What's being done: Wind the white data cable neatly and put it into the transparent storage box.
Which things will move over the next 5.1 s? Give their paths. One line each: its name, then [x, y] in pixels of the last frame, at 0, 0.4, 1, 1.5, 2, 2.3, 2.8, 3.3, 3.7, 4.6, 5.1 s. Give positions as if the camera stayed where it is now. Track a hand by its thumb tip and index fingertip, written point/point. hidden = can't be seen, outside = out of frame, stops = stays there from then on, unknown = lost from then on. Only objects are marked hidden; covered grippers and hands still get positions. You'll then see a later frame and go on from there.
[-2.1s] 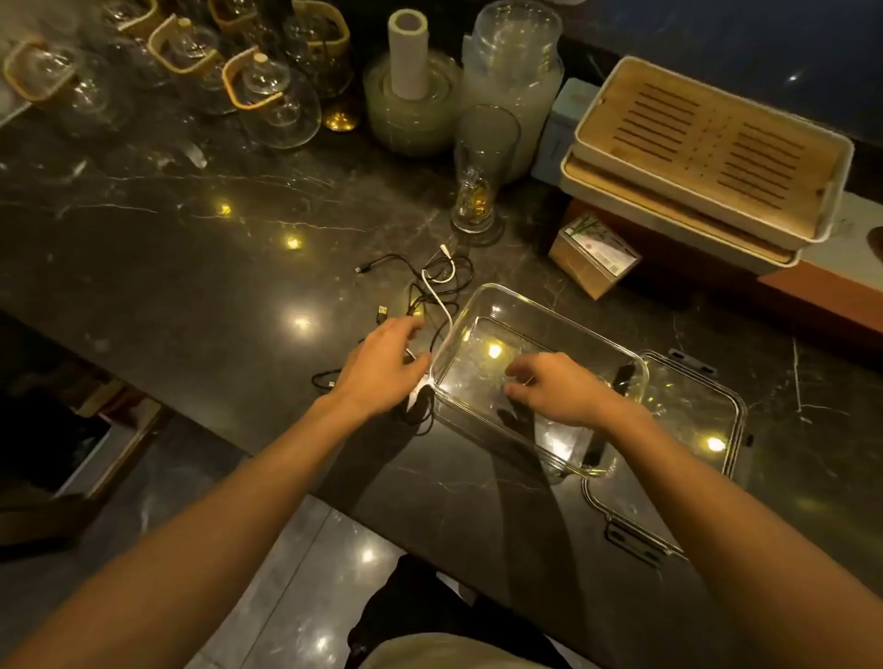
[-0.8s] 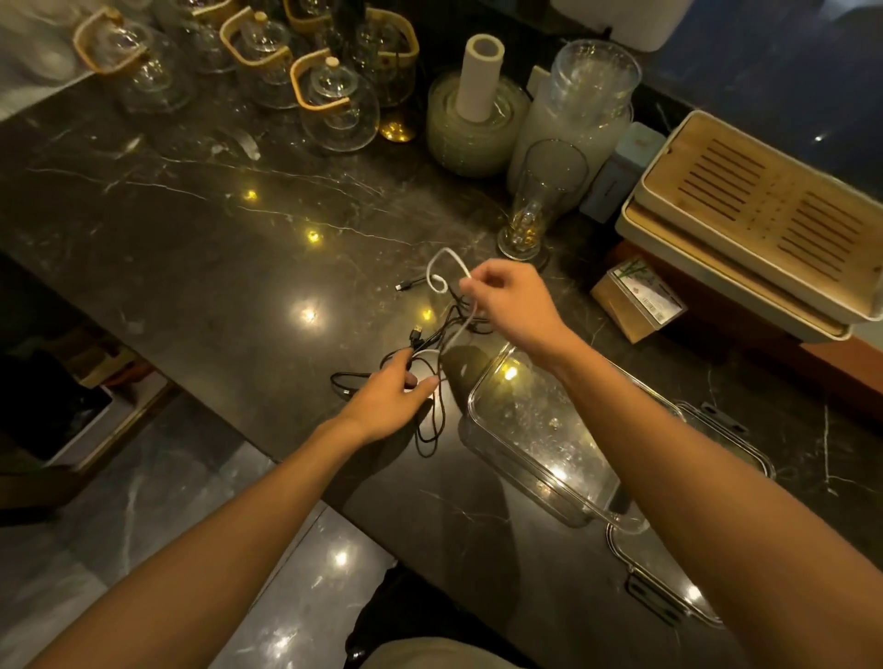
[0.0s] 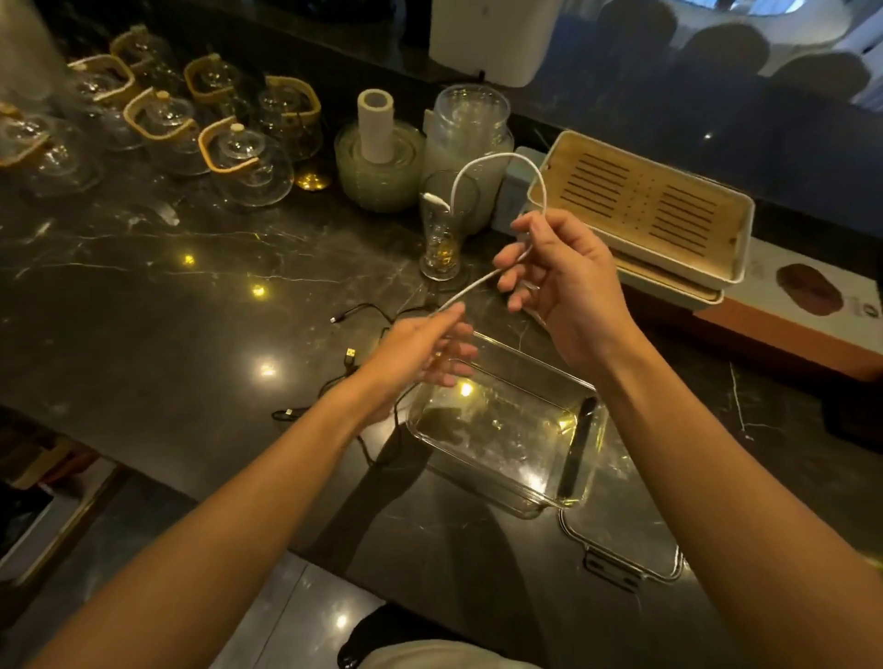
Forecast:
white data cable: [504, 266] [520, 364] [559, 424] [546, 465] [551, 466] [570, 402] [549, 383] [541, 383] [540, 379] [543, 369] [556, 359]
left hand: [462, 311]/[479, 335] [483, 310]/[504, 318] [493, 315]/[524, 349] [554, 372]/[570, 384] [567, 368]/[582, 381] [565, 368]/[570, 358] [551, 323]/[564, 316] [545, 308]/[575, 322] [560, 342]/[599, 372] [560, 316]/[583, 327] [564, 334]/[584, 360]
right hand: [536, 229]/[515, 233] [610, 346]/[586, 361] [677, 398]/[656, 401] [608, 399]/[594, 394] [591, 416]/[585, 416] [602, 376]/[602, 368] [544, 381]/[522, 392] [540, 398]/[534, 429] [574, 371]/[588, 387] [549, 394]/[571, 436] [592, 327]/[591, 361]

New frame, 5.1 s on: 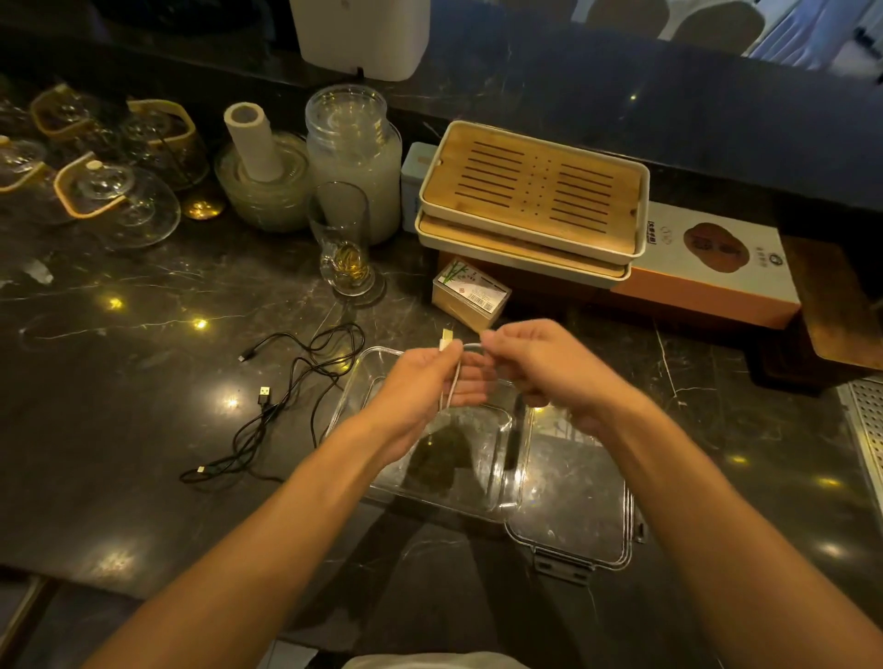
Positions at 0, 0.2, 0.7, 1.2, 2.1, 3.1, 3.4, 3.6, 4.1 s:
white data cable: [454, 372] [460, 372] [472, 363] [473, 363] [481, 386] [491, 421] [487, 411] [491, 399] [503, 403]
left hand: [460, 344]/[486, 367] [458, 333]/[485, 351] [456, 325]/[459, 341] [462, 327]/[460, 351] [474, 372]/[491, 335] [495, 416]/[489, 435] [481, 410]/[482, 424] [484, 400]/[477, 418] [498, 402]/[484, 424]
right hand: [482, 335]/[484, 371] [472, 374]/[463, 410] [467, 393]/[459, 397] [480, 388]/[472, 387] [502, 375]/[502, 383] [504, 398]/[503, 406] [501, 394]/[503, 404] [508, 381]/[514, 395] [509, 391]/[513, 398]

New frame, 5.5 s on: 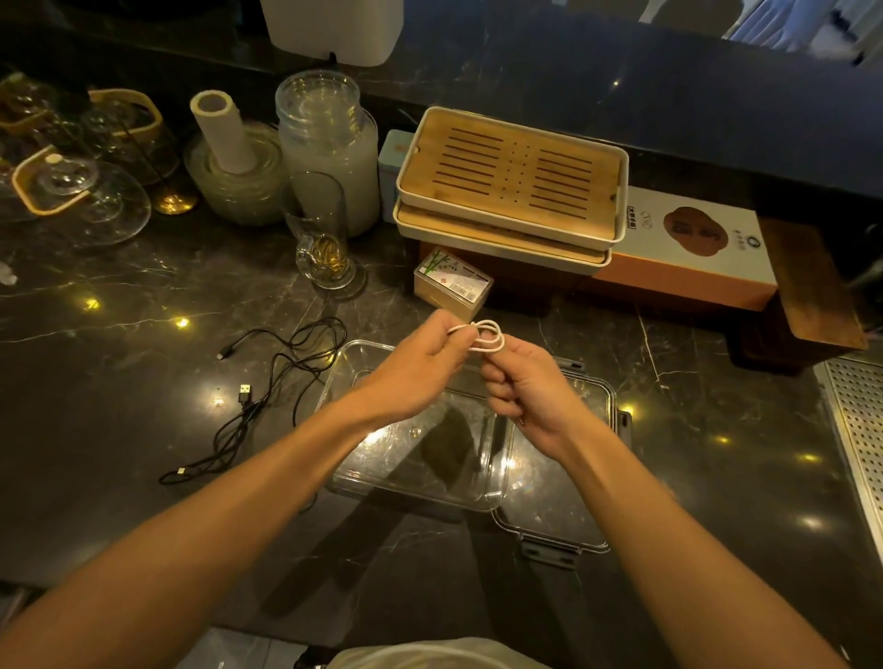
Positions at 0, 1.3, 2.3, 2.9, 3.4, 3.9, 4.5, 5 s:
white data cable: [481, 337] [506, 366] [506, 383] [481, 337] [492, 338] [496, 333] [498, 339] [485, 340]
left hand: [469, 327]/[467, 345] [486, 370]/[489, 372] [488, 385]/[496, 389] [475, 340]/[492, 335] [478, 338]/[495, 332] [482, 332]/[496, 325] [494, 343]/[500, 337] [490, 342]/[487, 341]
right hand: [478, 344]/[470, 353] [486, 352]/[486, 375] [504, 346]/[499, 356] [496, 354]/[492, 343] [500, 344]/[488, 347] [509, 349]/[488, 341] [507, 345]/[489, 349] [492, 350]/[486, 367]

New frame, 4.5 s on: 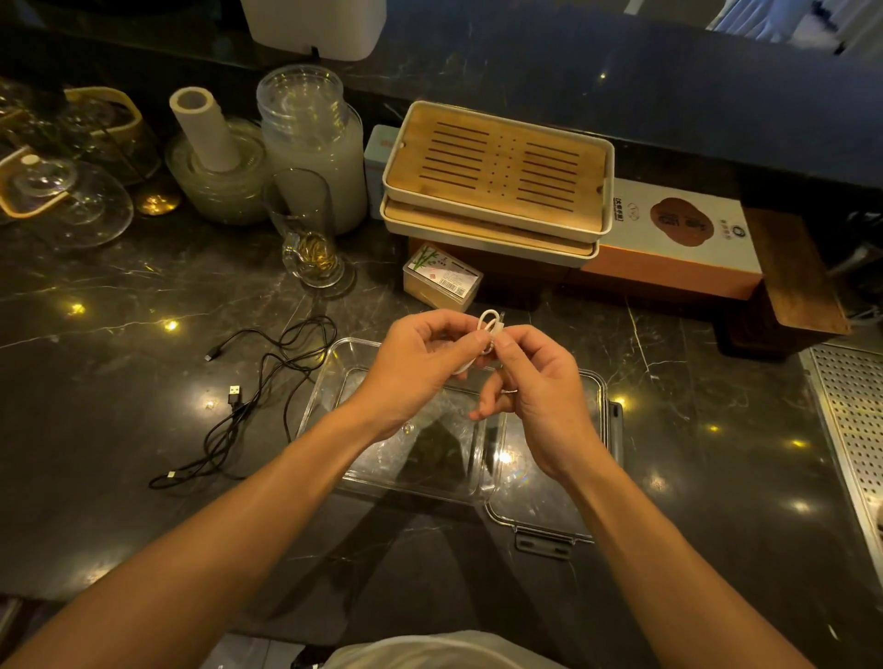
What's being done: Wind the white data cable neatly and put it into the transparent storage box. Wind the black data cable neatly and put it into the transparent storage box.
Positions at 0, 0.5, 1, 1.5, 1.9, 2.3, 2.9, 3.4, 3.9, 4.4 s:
white data cable: [487, 332] [473, 334] [481, 340] [491, 338] [490, 351] [472, 365] [396, 370] [367, 376] [340, 394] [334, 400]
black data cable: [250, 407] [250, 407] [250, 407] [250, 407] [250, 407] [250, 407] [250, 407] [250, 407] [250, 407] [269, 383]
left hand: [482, 337]/[489, 330] [479, 336]/[475, 335] [482, 336]/[480, 336] [488, 343]/[493, 337] [477, 351]/[479, 340] [465, 362]/[486, 363] [397, 367]/[410, 364] [362, 388]/[372, 401] [279, 364]/[290, 353] [277, 383]/[258, 373]
right hand: [496, 339]/[478, 343] [481, 344]/[475, 362] [482, 347]/[483, 370] [497, 331]/[491, 350] [495, 322]/[472, 339] [485, 321]/[470, 332] [414, 361]/[420, 373] [375, 392]/[373, 401] [350, 394]/[349, 402] [351, 386]/[360, 406]

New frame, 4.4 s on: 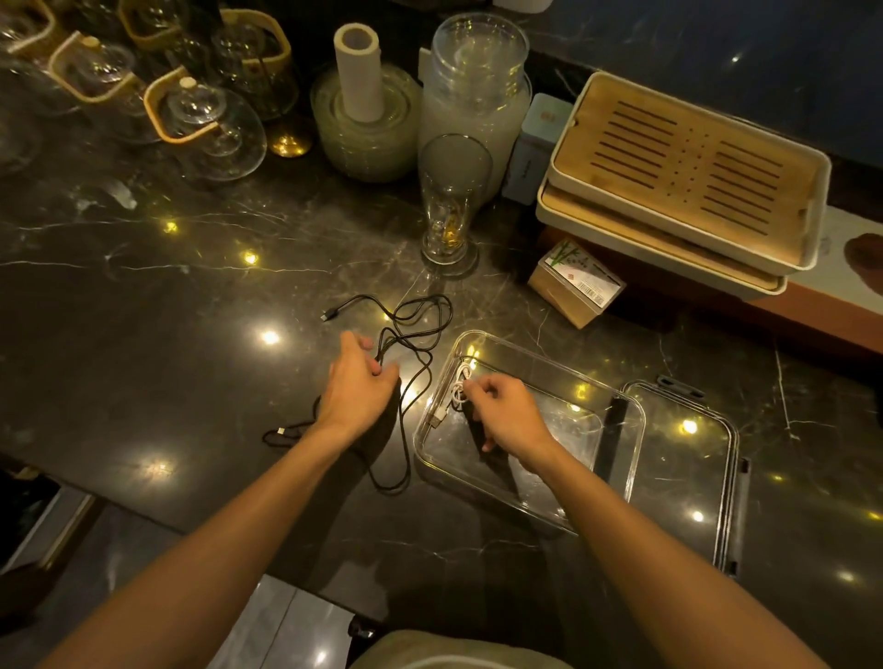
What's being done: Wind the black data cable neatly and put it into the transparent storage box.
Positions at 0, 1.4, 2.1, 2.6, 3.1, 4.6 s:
black data cable: [386, 359] [455, 280] [680, 292] [787, 305] [644, 359] [636, 355]
left hand: [396, 362]/[377, 347] [353, 362]/[357, 375] [512, 286]/[504, 323] [673, 462]/[683, 480] [638, 340]/[656, 361] [634, 254]/[697, 294]
right hand: [470, 380]/[472, 402] [582, 176]/[551, 191] [874, 59]/[774, 78] outside [670, 360]/[697, 291] [628, 392]/[617, 452]

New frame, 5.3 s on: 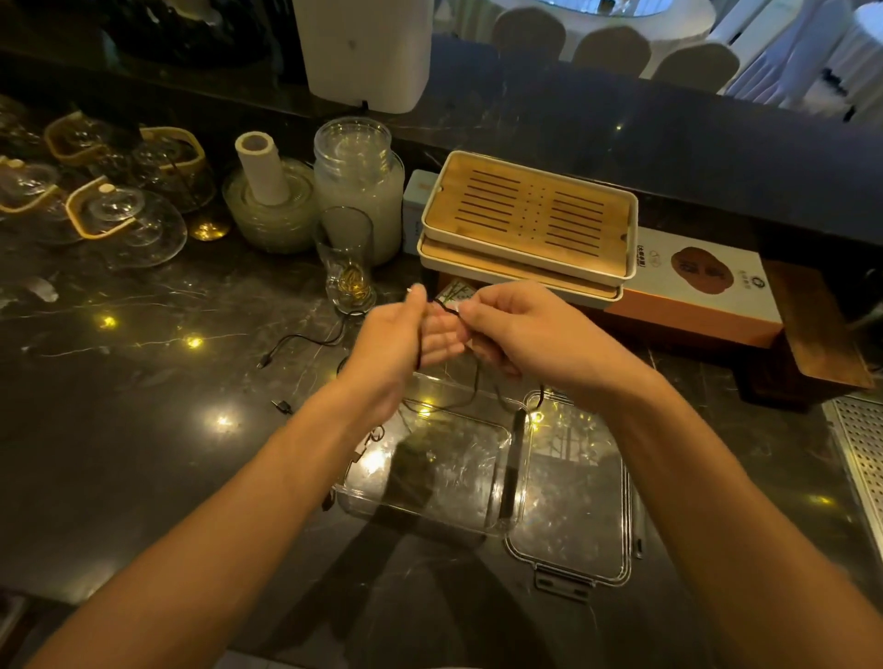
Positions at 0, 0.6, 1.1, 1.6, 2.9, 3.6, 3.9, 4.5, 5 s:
black data cable: [448, 338] [468, 367] [469, 348] [466, 338] [419, 357] [461, 351] [446, 328] [463, 329] [458, 341]
left hand: [416, 287]/[455, 308] [481, 322]/[515, 333] [481, 334]/[502, 362] [463, 292]/[494, 295] [434, 320]/[462, 339] [467, 341]/[481, 366] [441, 285]/[472, 296] [465, 300]/[498, 322] [468, 309]/[493, 332]
right hand: [457, 309]/[457, 349] [476, 358]/[490, 381] [484, 314]/[485, 349] [477, 364]/[475, 405] [462, 317]/[476, 344] [465, 305]/[472, 344] [461, 345]/[447, 383] [496, 312]/[515, 334] [496, 315]/[480, 339]

